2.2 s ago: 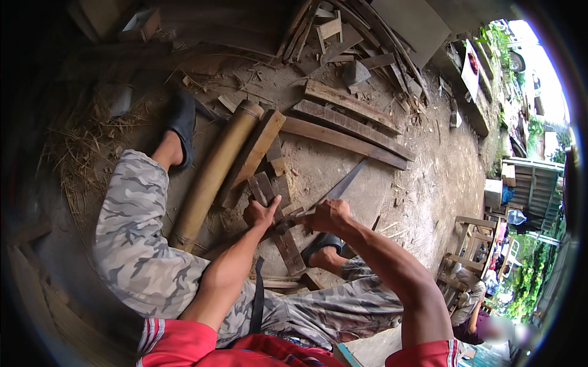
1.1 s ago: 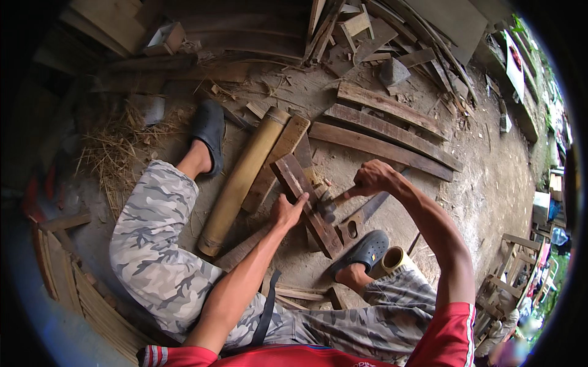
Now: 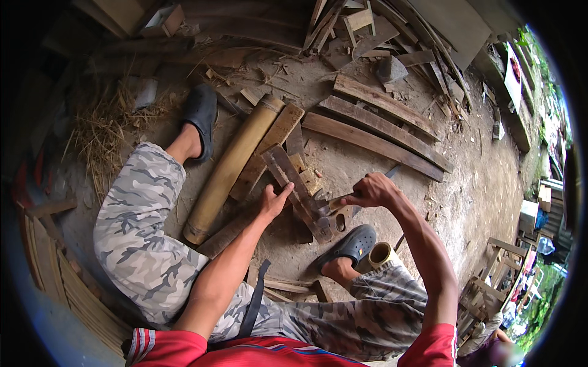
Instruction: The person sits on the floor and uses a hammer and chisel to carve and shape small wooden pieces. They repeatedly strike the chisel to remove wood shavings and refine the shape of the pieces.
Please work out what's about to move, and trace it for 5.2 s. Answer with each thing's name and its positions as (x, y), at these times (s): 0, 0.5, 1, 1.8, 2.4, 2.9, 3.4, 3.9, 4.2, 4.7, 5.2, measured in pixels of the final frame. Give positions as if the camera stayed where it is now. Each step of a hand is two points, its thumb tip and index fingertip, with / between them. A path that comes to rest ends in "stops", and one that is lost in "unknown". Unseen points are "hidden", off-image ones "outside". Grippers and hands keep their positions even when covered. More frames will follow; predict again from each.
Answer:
claw hammer with wooden handle: (338, 202) (325, 186) (325, 181) (316, 180) (326, 178) (319, 181) (320, 190) (324, 188) (314, 187) (306, 189) (302, 194)
short dark wooden board: (299, 194) (293, 193) (292, 195) (290, 194) (290, 197) (290, 198) (288, 205) (289, 202) (284, 205) (281, 210) (281, 210)
left hand: (293, 185)/(284, 190) (285, 183)/(279, 189) (282, 180)/(279, 187) (277, 164)/(270, 164) (318, 190)/(311, 184) (314, 191)/(310, 180) (310, 200)/(307, 190) (314, 199)/(310, 188) (304, 199)/(300, 188) (303, 203)/(298, 191) (298, 204)/(295, 193)
right hand: (344, 202)/(365, 198) (330, 183)/(351, 178) (330, 174)/(352, 172) (313, 185)/(340, 175) (360, 143)/(374, 146) (361, 148)/(357, 160) (360, 162)/(357, 167) (399, 185)/(379, 170) (381, 147)/(351, 121) (379, 134)/(347, 111) (391, 155)/(372, 132)

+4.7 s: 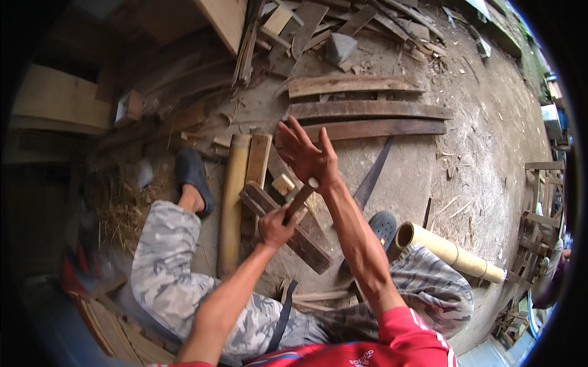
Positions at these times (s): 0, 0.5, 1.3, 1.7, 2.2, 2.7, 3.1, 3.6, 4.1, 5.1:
claw hammer with wooden handle: (297, 202) (297, 208) (292, 215) (302, 211) (328, 198) (331, 224) (348, 227) (352, 226) (348, 220) (344, 214)
short dark wooden board: (286, 227) (288, 228) (290, 241) (286, 239) (268, 246) (279, 257) (308, 255) (326, 248) (329, 244) (327, 235)
long notched brown wooden plank: (265, 248) (265, 248) (265, 248) (265, 248) (265, 248) (265, 248) (265, 248) (263, 244) (268, 245) (229, 211)
left hand: (304, 214)/(296, 204) (299, 216)/(293, 208) (254, 222)/(251, 216) (271, 214)/(267, 218) (275, 216)/(271, 221) (282, 219)/(285, 219) (289, 210)/(288, 210) (288, 234)/(271, 218) (288, 230)/(280, 212) (187, 163)/(207, 155)
right hand: (342, 123)/(305, 115) (369, 136)/(343, 121) (282, 188)/(290, 181) (308, 205)/(312, 200) (319, 209)/(325, 216) (320, 238)/(329, 240) (335, 236)/(335, 237) (339, 235)/(342, 236) (336, 232)/(346, 231) (332, 227)/(342, 227)

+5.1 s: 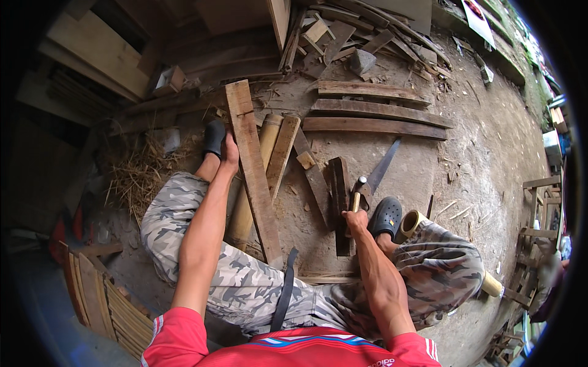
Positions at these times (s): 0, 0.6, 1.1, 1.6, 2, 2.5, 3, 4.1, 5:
long notched brown wooden plank: (254, 174) (259, 179) (287, 183) (286, 184) (299, 187) (299, 200) (300, 213) (276, 165) (275, 185)
left hand: (224, 127)/(242, 127) (250, 138)/(247, 138) (275, 147)/(297, 157) (272, 149)/(297, 173) (293, 154)/(293, 154) (303, 174)/(299, 183) (305, 197)/(294, 201) (269, 158)/(267, 145) (241, 155)/(239, 167)
right hand: (344, 212)/(352, 216) (356, 213)/(364, 214) (353, 218)/(362, 221) (351, 220)/(360, 221) (349, 221)/(358, 220) (349, 219)/(362, 214) (347, 219)/(359, 215) (351, 214)/(362, 212) (327, 205)/(330, 211)

